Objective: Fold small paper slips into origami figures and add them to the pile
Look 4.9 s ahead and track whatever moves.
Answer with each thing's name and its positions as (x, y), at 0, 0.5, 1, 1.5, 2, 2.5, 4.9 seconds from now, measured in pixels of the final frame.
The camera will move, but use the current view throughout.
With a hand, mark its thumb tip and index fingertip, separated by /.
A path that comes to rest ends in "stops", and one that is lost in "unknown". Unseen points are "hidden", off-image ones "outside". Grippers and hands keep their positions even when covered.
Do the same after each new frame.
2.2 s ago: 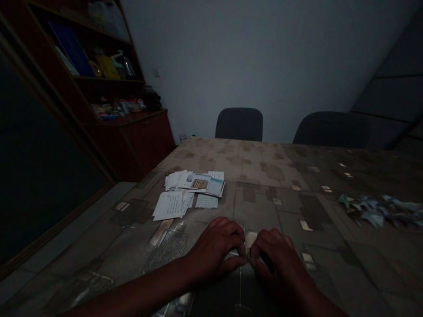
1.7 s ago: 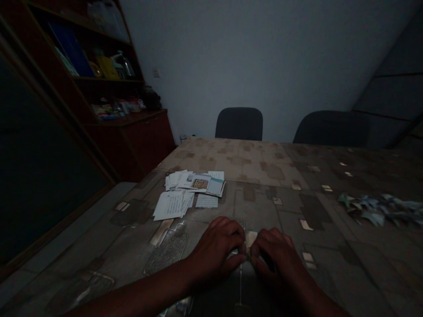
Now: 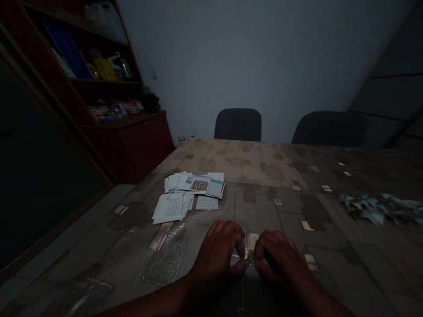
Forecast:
small folded paper slip: (249, 255) (249, 254) (250, 255) (250, 254) (252, 254) (249, 251) (249, 244)
left hand: (242, 261)/(244, 256) (244, 259)/(251, 262) (246, 253)/(245, 262) (256, 264)/(251, 258) (252, 253)/(249, 260) (250, 254)/(248, 258) (256, 251)/(243, 245)
right hand: (261, 261)/(259, 264) (265, 263)/(258, 261) (258, 263)/(255, 263) (259, 255)/(257, 263) (257, 252)/(260, 264) (257, 253)/(259, 262) unknown

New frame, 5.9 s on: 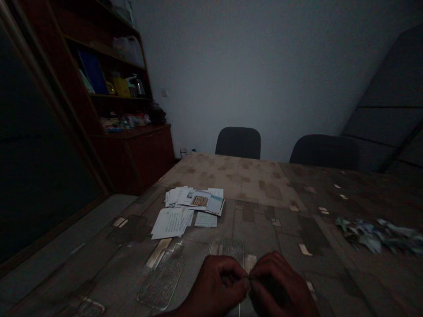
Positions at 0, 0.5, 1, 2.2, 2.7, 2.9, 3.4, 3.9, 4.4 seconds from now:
small folded paper slip: (249, 278) (248, 281) (254, 286) (253, 281) (249, 285) (249, 285) (247, 285) (250, 280) (251, 281)
left hand: (245, 287)/(248, 289) (251, 279)/(248, 286) (249, 284)/(256, 284) (252, 278)/(250, 264) (250, 278)/(248, 275) (249, 275)/(249, 274) (249, 271)/(248, 272) stops
right hand: (256, 279)/(254, 286) (256, 285)/(250, 279) (260, 285)/(258, 282) (262, 294)/(259, 293) (258, 288)/(251, 284) (257, 290)/(251, 287) (257, 294)/(249, 291) (260, 282)/(251, 284) (260, 282)/(252, 283)

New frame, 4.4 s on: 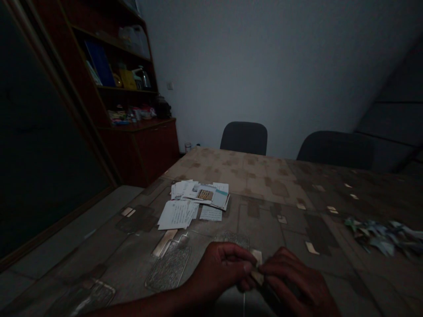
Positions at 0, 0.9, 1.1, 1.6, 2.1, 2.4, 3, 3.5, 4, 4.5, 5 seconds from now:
small folded paper slip: (257, 276) (256, 269) (255, 268) (258, 272) (259, 280) (258, 279) (257, 278) (257, 279) (259, 270) (251, 269) (256, 270)
left hand: (257, 265)/(254, 265) (256, 264)/(248, 264) (255, 260)/(247, 262) (260, 272)/(250, 269) (260, 285)/(259, 288) (257, 279)/(252, 284) (254, 282)/(246, 284) (264, 285)/(242, 270) (258, 272)/(251, 279) (255, 269)/(241, 274) (258, 277)/(246, 277)
right hand: (266, 277)/(258, 278) (262, 264)/(261, 279) (261, 268)/(258, 276) (265, 274)/(264, 281) (264, 287)/(263, 289) (264, 277)/(264, 285) (260, 283)/(264, 281) (259, 281)/(268, 281) (262, 271)/(267, 274) (254, 276)/(260, 288) (259, 276)/(265, 287)

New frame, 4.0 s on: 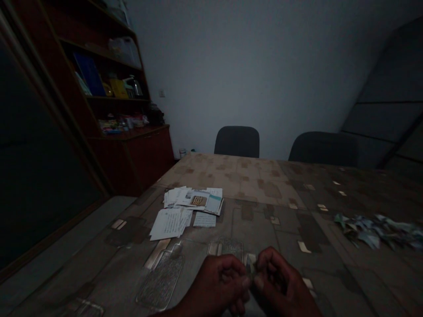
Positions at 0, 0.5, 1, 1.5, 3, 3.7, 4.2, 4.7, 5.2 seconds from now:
small folded paper slip: (252, 274) (245, 274) (250, 274) (247, 280) (248, 271) (248, 275) (250, 283) (251, 285) (248, 272)
left hand: (251, 276)/(245, 285) (248, 273)/(236, 280) (251, 281)/(241, 282) (254, 286)/(238, 286) (254, 283)/(242, 276) (248, 286)/(242, 282) (249, 296)/(245, 296) (250, 290)/(243, 289) (248, 271)/(242, 279)
right hand: (254, 275)/(260, 278) (248, 280)/(255, 293) (253, 280)/(259, 291) (247, 287)/(260, 298) (251, 275)/(256, 295) (249, 275)/(257, 291) (249, 277)/(257, 295) (252, 264)/(260, 287) (254, 277)/(249, 272)

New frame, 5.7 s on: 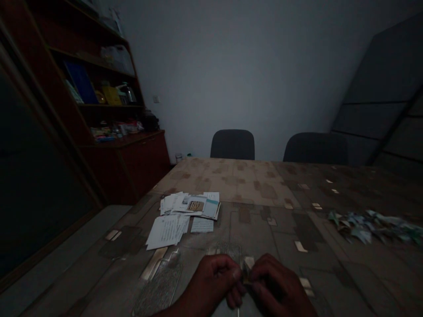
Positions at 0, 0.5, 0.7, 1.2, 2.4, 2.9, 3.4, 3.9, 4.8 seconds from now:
left hand: (243, 269)/(241, 284) (245, 276)/(239, 278) (244, 273)/(239, 277) (243, 273)/(239, 270) (242, 278)/(241, 267) (242, 282)/(240, 278) (250, 274)/(243, 272) (243, 263)/(236, 271) (245, 262)/(233, 274)
right hand: (254, 281)/(253, 289) (253, 283)/(253, 290) (254, 281)/(252, 291) (255, 284)/(252, 296) (252, 281)/(248, 282) (251, 274)/(250, 270) (253, 272)/(249, 273) (253, 265)/(250, 270) (253, 280)/(252, 286)

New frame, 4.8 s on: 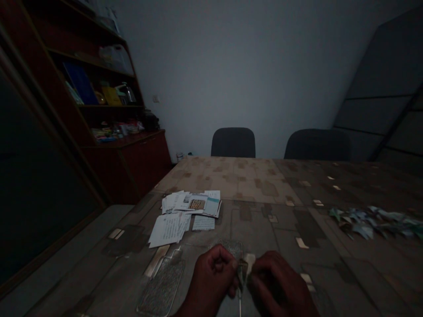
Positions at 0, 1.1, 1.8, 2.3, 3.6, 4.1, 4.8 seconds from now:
small folded paper slip: (242, 272) (247, 276) (248, 274) (249, 274) (249, 285) (253, 275) (252, 277)
left hand: (246, 259)/(234, 271) (249, 262)/(244, 278) (246, 258)/(243, 274) (246, 258)/(243, 273) (250, 263)/(245, 270) (246, 262)/(244, 257) (252, 288)/(253, 270)
right hand: (254, 276)/(253, 282) (256, 280)/(251, 275) (257, 279)/(251, 268) (258, 276)/(250, 268) (261, 279)/(253, 284) (262, 275)/(256, 276) (264, 282)/(256, 286)

